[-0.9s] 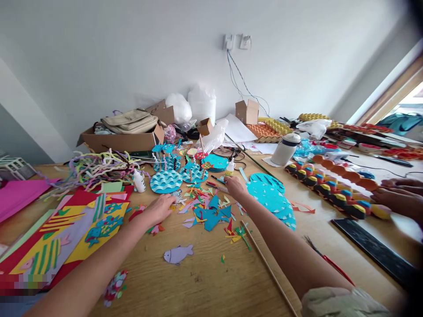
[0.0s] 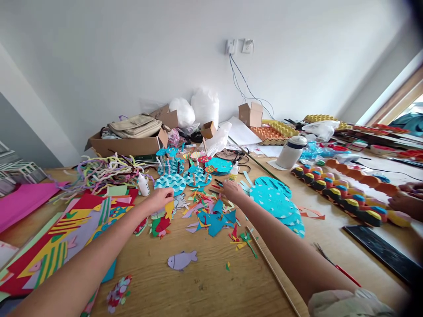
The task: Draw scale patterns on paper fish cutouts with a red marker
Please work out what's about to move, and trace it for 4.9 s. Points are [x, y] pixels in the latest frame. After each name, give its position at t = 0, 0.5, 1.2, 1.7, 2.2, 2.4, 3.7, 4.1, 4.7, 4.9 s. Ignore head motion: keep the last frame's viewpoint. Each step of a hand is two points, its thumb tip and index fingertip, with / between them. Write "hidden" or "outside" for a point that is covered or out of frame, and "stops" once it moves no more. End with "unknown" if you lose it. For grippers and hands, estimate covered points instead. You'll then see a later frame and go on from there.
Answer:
red marker pen: [223, 183] [233, 180] [199, 220] [203, 219] [199, 223] [205, 214] [191, 246] [192, 244] stops
yellow paper fish: [169, 209] [171, 203] [186, 233] [188, 235] [188, 239] [183, 234] [168, 224] stops
left hand: [177, 198]/[176, 193] [170, 193]/[170, 190] [182, 226]/[182, 224] [178, 240]/[177, 233] [179, 249]/[181, 248] [172, 241]/[174, 241] [170, 290]/[182, 268] [175, 289]/[183, 268] [180, 294]/[185, 268] [180, 296]/[184, 268]
right hand: [220, 191]/[222, 186] [236, 189]/[232, 189] [191, 234]/[194, 235] [197, 232]/[199, 234] [196, 237]/[197, 237] [201, 228]/[202, 229] [198, 253]/[193, 252] [198, 250]/[195, 252] stops

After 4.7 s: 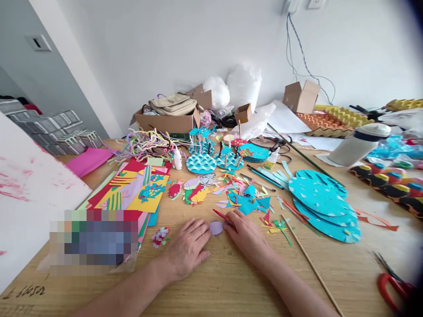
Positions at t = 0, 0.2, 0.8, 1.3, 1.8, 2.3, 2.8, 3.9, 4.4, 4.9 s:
red marker pen: [223, 217] [223, 216] [222, 216] [222, 218] [221, 215] [237, 201] [254, 219] hidden hidden [255, 236]
right hand: [226, 223]/[224, 224] [227, 223]/[226, 226] [226, 223]/[226, 226] [226, 223]/[223, 222] [231, 225]/[223, 222] [240, 209]/[232, 205] [251, 205]/[243, 198] unknown

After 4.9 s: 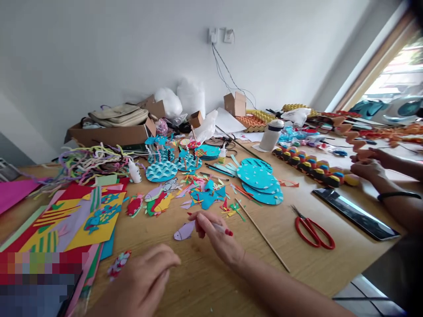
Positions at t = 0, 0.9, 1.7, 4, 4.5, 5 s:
red marker pen: [211, 224] [205, 231] [203, 232] [211, 222] [203, 223] [202, 229]
left hand: [167, 268]/[178, 258] [177, 257]/[184, 239] [179, 260]/[185, 238] outside/[154, 316] [172, 254]/[185, 241] [179, 256]/[186, 240]
right hand: [196, 216]/[189, 222] [192, 230]/[190, 231] [190, 230]/[188, 232] [197, 221]/[194, 222] [193, 226]/[191, 225] [191, 230]/[188, 230]

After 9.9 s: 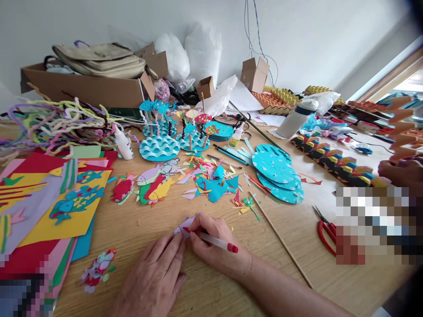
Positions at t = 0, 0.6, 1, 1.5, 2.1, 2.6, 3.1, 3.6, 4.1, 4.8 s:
red marker pen: [211, 239] [214, 239] [211, 241] [213, 241] [214, 241] [213, 244] [214, 245] [217, 242] [214, 244] [215, 246]

